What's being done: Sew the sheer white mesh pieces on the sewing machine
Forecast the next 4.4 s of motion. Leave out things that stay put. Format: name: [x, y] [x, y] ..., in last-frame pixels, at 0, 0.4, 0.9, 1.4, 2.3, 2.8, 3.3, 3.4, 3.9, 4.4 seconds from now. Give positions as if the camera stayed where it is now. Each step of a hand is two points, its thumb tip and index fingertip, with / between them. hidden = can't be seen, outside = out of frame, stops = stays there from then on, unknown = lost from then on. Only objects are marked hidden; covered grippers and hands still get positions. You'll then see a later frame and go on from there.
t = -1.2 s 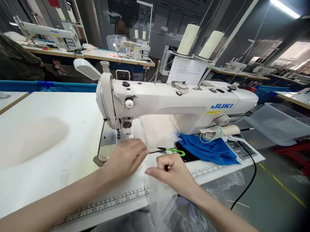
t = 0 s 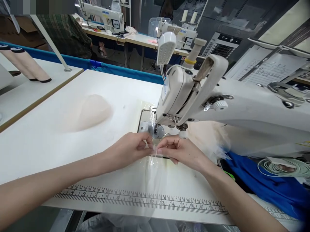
sheer white mesh piece: [151, 174] [153, 168] [153, 167] [153, 167] [154, 169] [154, 169] [154, 170] [154, 170] [153, 176] [151, 180]
left hand: [154, 150]/[150, 150] [149, 147]/[151, 147] [150, 147]/[148, 149] [151, 148]/[150, 150] [150, 149]/[150, 148] [152, 149]/[150, 151] [152, 150]/[151, 149] [153, 150]/[150, 151] [152, 152]/[157, 148] [150, 156]/[152, 159]
right hand: [157, 150]/[158, 153] [157, 149]/[155, 150] [159, 150]/[153, 148] [160, 153]/[154, 148] [160, 152]/[155, 147] [161, 153]/[157, 149] [161, 156]/[155, 151] [161, 155]/[155, 152] [163, 162]/[158, 163] [161, 168]/[159, 170]

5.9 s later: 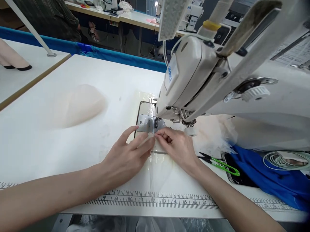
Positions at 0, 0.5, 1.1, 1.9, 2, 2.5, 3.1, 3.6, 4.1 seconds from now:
sheer white mesh piece: [156, 164] [156, 160] [158, 158] [157, 154] [157, 153] [157, 151] [156, 150] [158, 148] [161, 138]
left hand: [150, 148]/[154, 144] [154, 149]/[158, 137] [154, 150]/[158, 138] [156, 145]/[159, 132] [156, 146]/[159, 132] [156, 144]/[159, 131] [152, 154]/[154, 143] [143, 140]/[146, 149] [158, 135]/[145, 145]
right hand: [159, 134]/[158, 138] [163, 139]/[159, 133] [167, 134]/[166, 123] [163, 137]/[160, 129] [163, 137]/[160, 129] [163, 137]/[161, 128] [166, 142]/[163, 136] [169, 151]/[166, 152] [173, 135]/[166, 135]

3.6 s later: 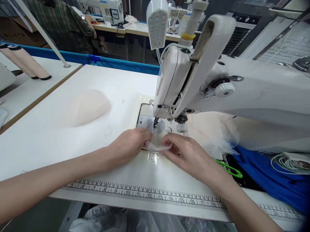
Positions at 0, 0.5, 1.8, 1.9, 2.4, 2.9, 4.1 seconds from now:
sheer white mesh piece: [156, 146] [158, 136] [155, 136] [155, 135] [155, 131] [154, 136] [154, 134]
left hand: [141, 139]/[145, 147] [155, 133]/[143, 143] [149, 137]/[158, 131] [149, 136]/[157, 131] [155, 128]/[156, 133] [148, 144]/[157, 138] [149, 134]/[155, 130]
right hand: [166, 148]/[164, 150] [169, 133]/[163, 134] [167, 136]/[159, 136] [167, 135]/[159, 134] [162, 130]/[160, 132] [162, 140]/[156, 141] [164, 134]/[158, 133]

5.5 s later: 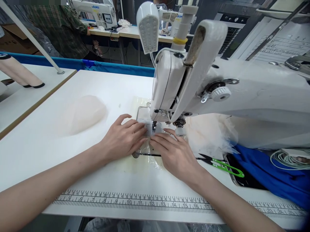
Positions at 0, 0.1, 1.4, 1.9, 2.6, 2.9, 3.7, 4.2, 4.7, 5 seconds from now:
left hand: [145, 136]/[148, 132] [144, 136]/[146, 133] [153, 151]/[155, 136] [153, 157]/[154, 135] [147, 151]/[155, 142] [146, 150]/[154, 143] [146, 134]/[156, 130] [149, 140]/[155, 138] [145, 146]/[153, 141] [146, 143]/[153, 137]
right hand: [165, 143]/[152, 143] [165, 144]/[153, 145] [163, 142]/[157, 131] [163, 141]/[157, 133] [161, 150]/[156, 150] [161, 150]/[156, 151] [164, 134]/[161, 135] [161, 144]/[156, 145] [162, 147]/[156, 148] [162, 143]/[156, 143]

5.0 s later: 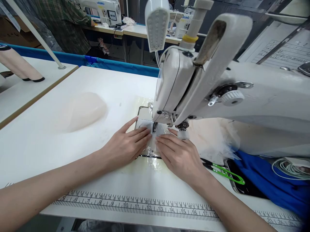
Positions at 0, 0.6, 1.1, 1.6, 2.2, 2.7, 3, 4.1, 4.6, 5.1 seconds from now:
sheer white mesh piece: [153, 138] [153, 137] [151, 135] [150, 132] [148, 134] [144, 144] [140, 152] [141, 158] stops
left hand: [146, 145]/[154, 138] [149, 147]/[154, 138] [149, 149]/[150, 139] [150, 141]/[153, 131] [148, 146]/[149, 135] [138, 137]/[136, 136] [143, 137]/[141, 140] [148, 153]/[146, 149] [149, 146]/[143, 147] [145, 144]/[150, 146]
right hand: [162, 146]/[156, 145] [165, 143]/[156, 140] [168, 145]/[156, 143] [166, 138]/[157, 135] [170, 142]/[158, 139] [155, 147]/[154, 141] [150, 157]/[153, 159] [152, 153]/[153, 146] [151, 151]/[154, 146] [153, 150]/[152, 151]

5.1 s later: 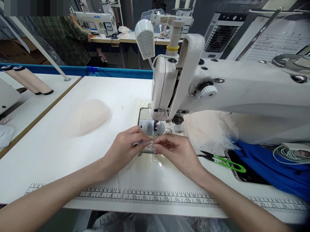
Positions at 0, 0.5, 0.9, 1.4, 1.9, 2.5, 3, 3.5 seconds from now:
sheer white mesh piece: [144, 152] [145, 152] [145, 152] [147, 153] [147, 164] [152, 146] [155, 142] [155, 141]
left hand: [148, 141]/[152, 142] [148, 140]/[149, 144] [149, 141]/[149, 144] [151, 147]/[152, 141] [152, 155]/[153, 159] [144, 148]/[155, 145] [151, 144]/[159, 138] [153, 142]/[158, 134]
right hand: [155, 145]/[154, 146] [156, 145]/[155, 142] [156, 146]/[154, 143] [159, 147]/[156, 148] [161, 162]/[158, 171] [159, 138]/[157, 142] [166, 142]/[158, 137] [167, 140]/[160, 135]

